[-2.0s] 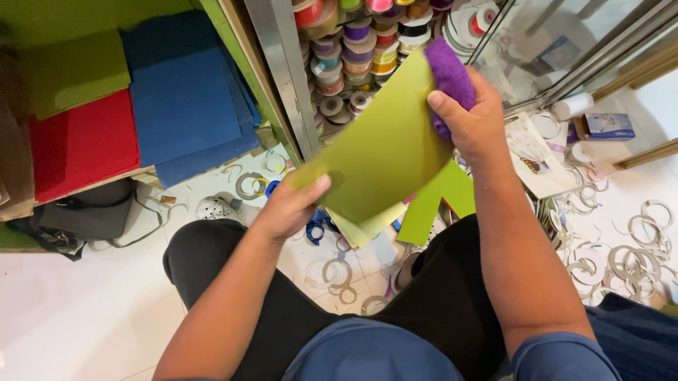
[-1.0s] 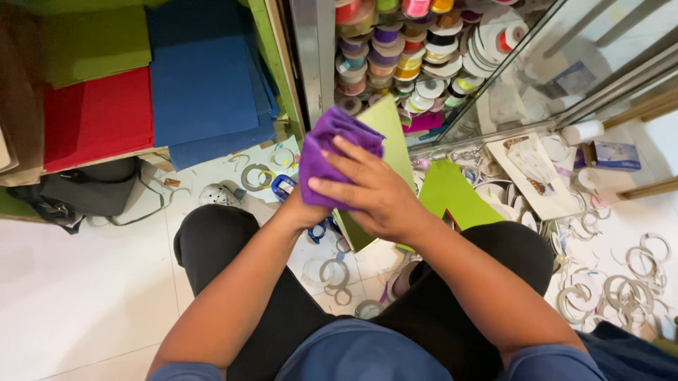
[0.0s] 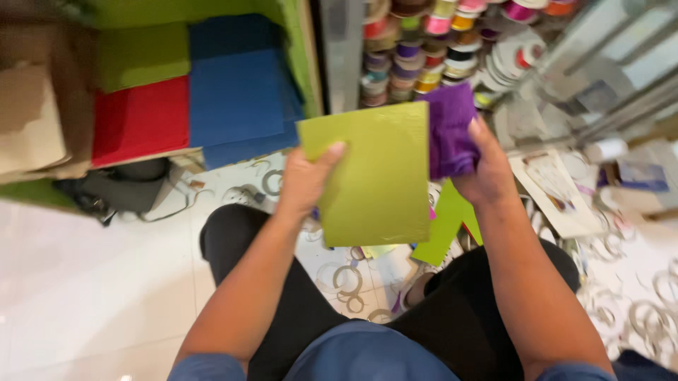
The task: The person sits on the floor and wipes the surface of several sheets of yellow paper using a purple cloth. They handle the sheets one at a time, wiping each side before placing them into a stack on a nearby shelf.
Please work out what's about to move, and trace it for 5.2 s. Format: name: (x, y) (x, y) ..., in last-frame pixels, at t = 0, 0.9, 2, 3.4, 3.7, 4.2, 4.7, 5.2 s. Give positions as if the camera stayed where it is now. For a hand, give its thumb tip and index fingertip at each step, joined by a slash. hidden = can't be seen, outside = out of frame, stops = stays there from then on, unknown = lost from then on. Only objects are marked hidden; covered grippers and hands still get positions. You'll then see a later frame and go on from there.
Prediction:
purple cloth: (451, 129) (383, 188) (402, 201) (479, 185) (471, 139) (466, 100) (483, 93) (412, 91)
yellow paper sheet: (373, 175) (173, 100) (129, 86) hidden (139, 57) stops
yellow paper sheet: (381, 251) (381, 251) (381, 251) (395, 215) (409, 185) (376, 174) (386, 140) (375, 139)
left hand: (343, 147)/(336, 139) (171, 138)/(176, 137) (182, 70)/(188, 85) (371, 220)/(367, 216) (388, 182)/(389, 170) (365, 173)/(382, 159) (329, 141)/(353, 121) (365, 172)/(370, 145)
right hand: (469, 128)/(459, 101) (385, 181)/(388, 167) (412, 214)/(398, 193) (491, 198)/(473, 175) (477, 152)/(474, 131) (472, 105)/(482, 90) (461, 105)/(473, 79) (408, 118)/(406, 93)

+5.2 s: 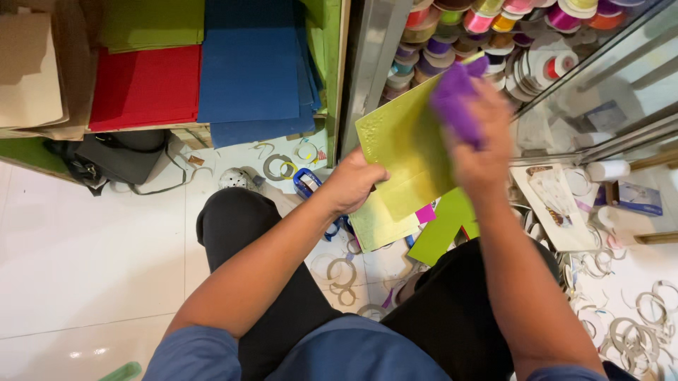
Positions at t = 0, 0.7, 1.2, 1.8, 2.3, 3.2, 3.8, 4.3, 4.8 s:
purple cloth: (458, 97) (453, 81) (447, 104) (526, 101) (544, 107) (561, 109) (429, 94) (372, 140) (361, 146)
yellow paper sheet: (411, 143) (390, 117) (378, 112) (399, 117) (438, 119) (402, 116) (411, 165) (399, 108) (398, 109)
left hand: (388, 174)/(396, 147) (372, 163)/(376, 129) (350, 177)/(354, 154) (346, 162)/(325, 155) (394, 186)/(415, 143) (371, 156)/(373, 143) (388, 188)/(396, 174) (357, 142)/(369, 133) (310, 116)/(372, 115)
right hand: (449, 125)/(452, 100) (448, 122)/(454, 74) (424, 144)/(435, 102) (539, 104)/(540, 87) (519, 120)/(537, 108) (564, 107)/(583, 99) (420, 149)/(413, 106) (379, 188)/(360, 155) (348, 194)/(345, 160)

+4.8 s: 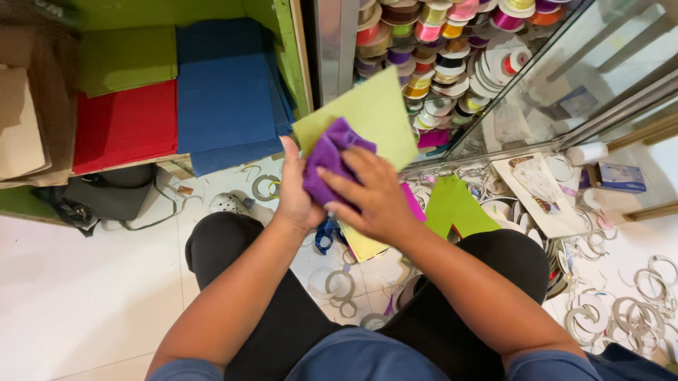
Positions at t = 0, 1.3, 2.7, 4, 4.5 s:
purple cloth: (333, 161) (410, 148) (385, 127) (391, 225) (400, 218)
yellow paper sheet: (362, 122) (350, 156) (372, 202) (289, 128) (244, 107)
left hand: (280, 138)/(340, 130) (321, 189)/(321, 159) (358, 185)/(365, 172) (234, 138)/(241, 133) (248, 175)/(254, 182)
right hand: (325, 208)/(319, 176) (412, 131)/(405, 119) (378, 150)/(378, 118) (387, 227)/(376, 213) (394, 185)/(384, 183)

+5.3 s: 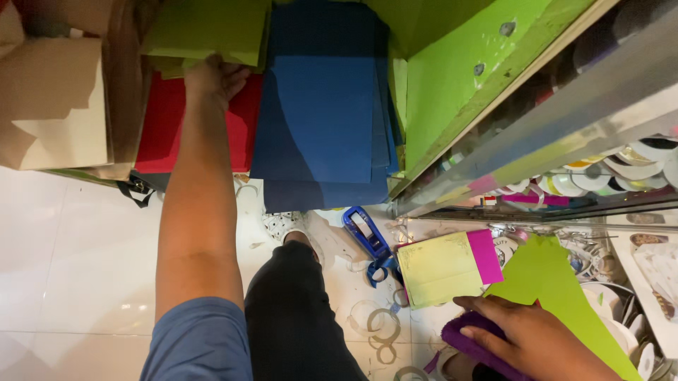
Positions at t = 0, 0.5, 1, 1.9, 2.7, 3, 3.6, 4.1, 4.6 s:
purple cloth: (479, 341) outside outside outside (627, 225) (605, 245) (538, 234) (665, 222) (594, 232)
yellow paper sheet: (440, 270) (440, 270) (440, 270) (472, 254) (496, 234) (485, 233) (506, 243) (502, 248) (466, 190)
left hand: (214, 58)/(222, 54) (327, 74)/(324, 76) (417, 258)/(417, 234) (441, 243)/(443, 240) (465, 272)/(464, 229) (466, 269)/(474, 234) (452, 261)/(470, 235) (452, 267)/(471, 240) (420, 240)/(423, 204)
right hand: (470, 332)/(458, 302) outside/(461, 340) outside outside/(522, 375) (673, 212)/outside (574, 236)/(611, 207) (515, 250)/(538, 222) (653, 216)/outside (566, 239)/(622, 199)

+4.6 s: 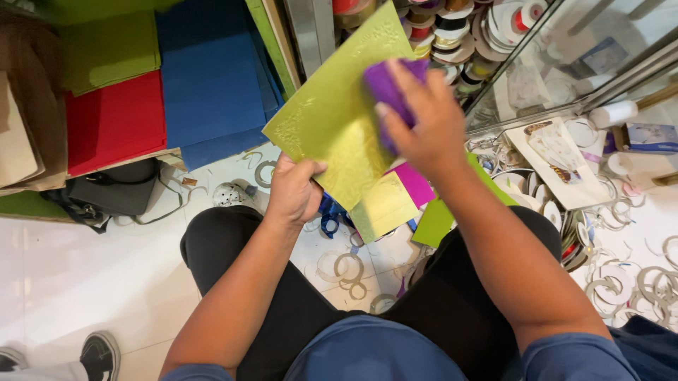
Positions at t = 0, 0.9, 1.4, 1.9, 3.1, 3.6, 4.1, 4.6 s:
purple cloth: (392, 93) (386, 117) (414, 120) (434, 149) (439, 107) (344, 157) (356, 142) (368, 141)
yellow paper sheet: (341, 114) (360, 163) (340, 138) (338, 110) (372, 155) (402, 157) (389, 166) (377, 159)
left hand: (323, 166)/(315, 136) (339, 179)/(342, 148) (312, 177)/(304, 140) (296, 150)/(279, 121) (358, 189)/(359, 172) (366, 194)/(368, 175) (349, 190)/(353, 163) (340, 182)/(339, 163)
right hand: (383, 107)/(390, 62) (380, 121)/(385, 84) (406, 104)/(404, 91) (409, 136)/(408, 108) (447, 87)/(450, 60) (340, 177)/(330, 153) (352, 159)/(346, 133) (358, 153)/(358, 131)

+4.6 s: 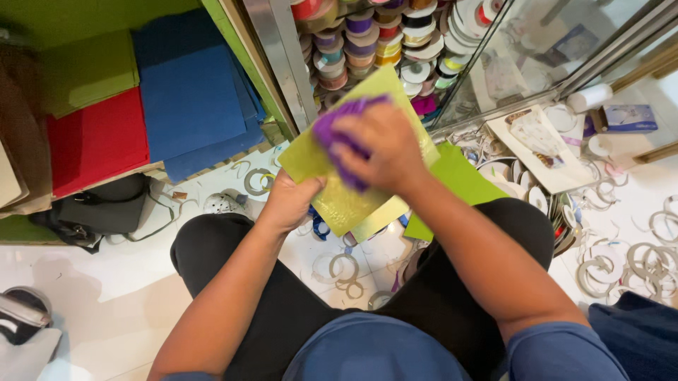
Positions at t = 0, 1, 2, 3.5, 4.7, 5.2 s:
purple cloth: (344, 135) (359, 104) (348, 160) (404, 104) (405, 94) (342, 122)
yellow paper sheet: (358, 153) (311, 136) (368, 217) (331, 162) (270, 132) (313, 147)
left hand: (325, 179)/(322, 161) (262, 139)/(307, 122) (356, 186)/(349, 193) (276, 143)/(286, 147) (211, 141)/(212, 129) (281, 154)/(280, 137)
right hand: (336, 147)/(334, 126) (353, 116)/(372, 69) (346, 182)/(332, 146) (402, 98)/(397, 77) (406, 87)/(412, 67) (335, 148)/(328, 105)

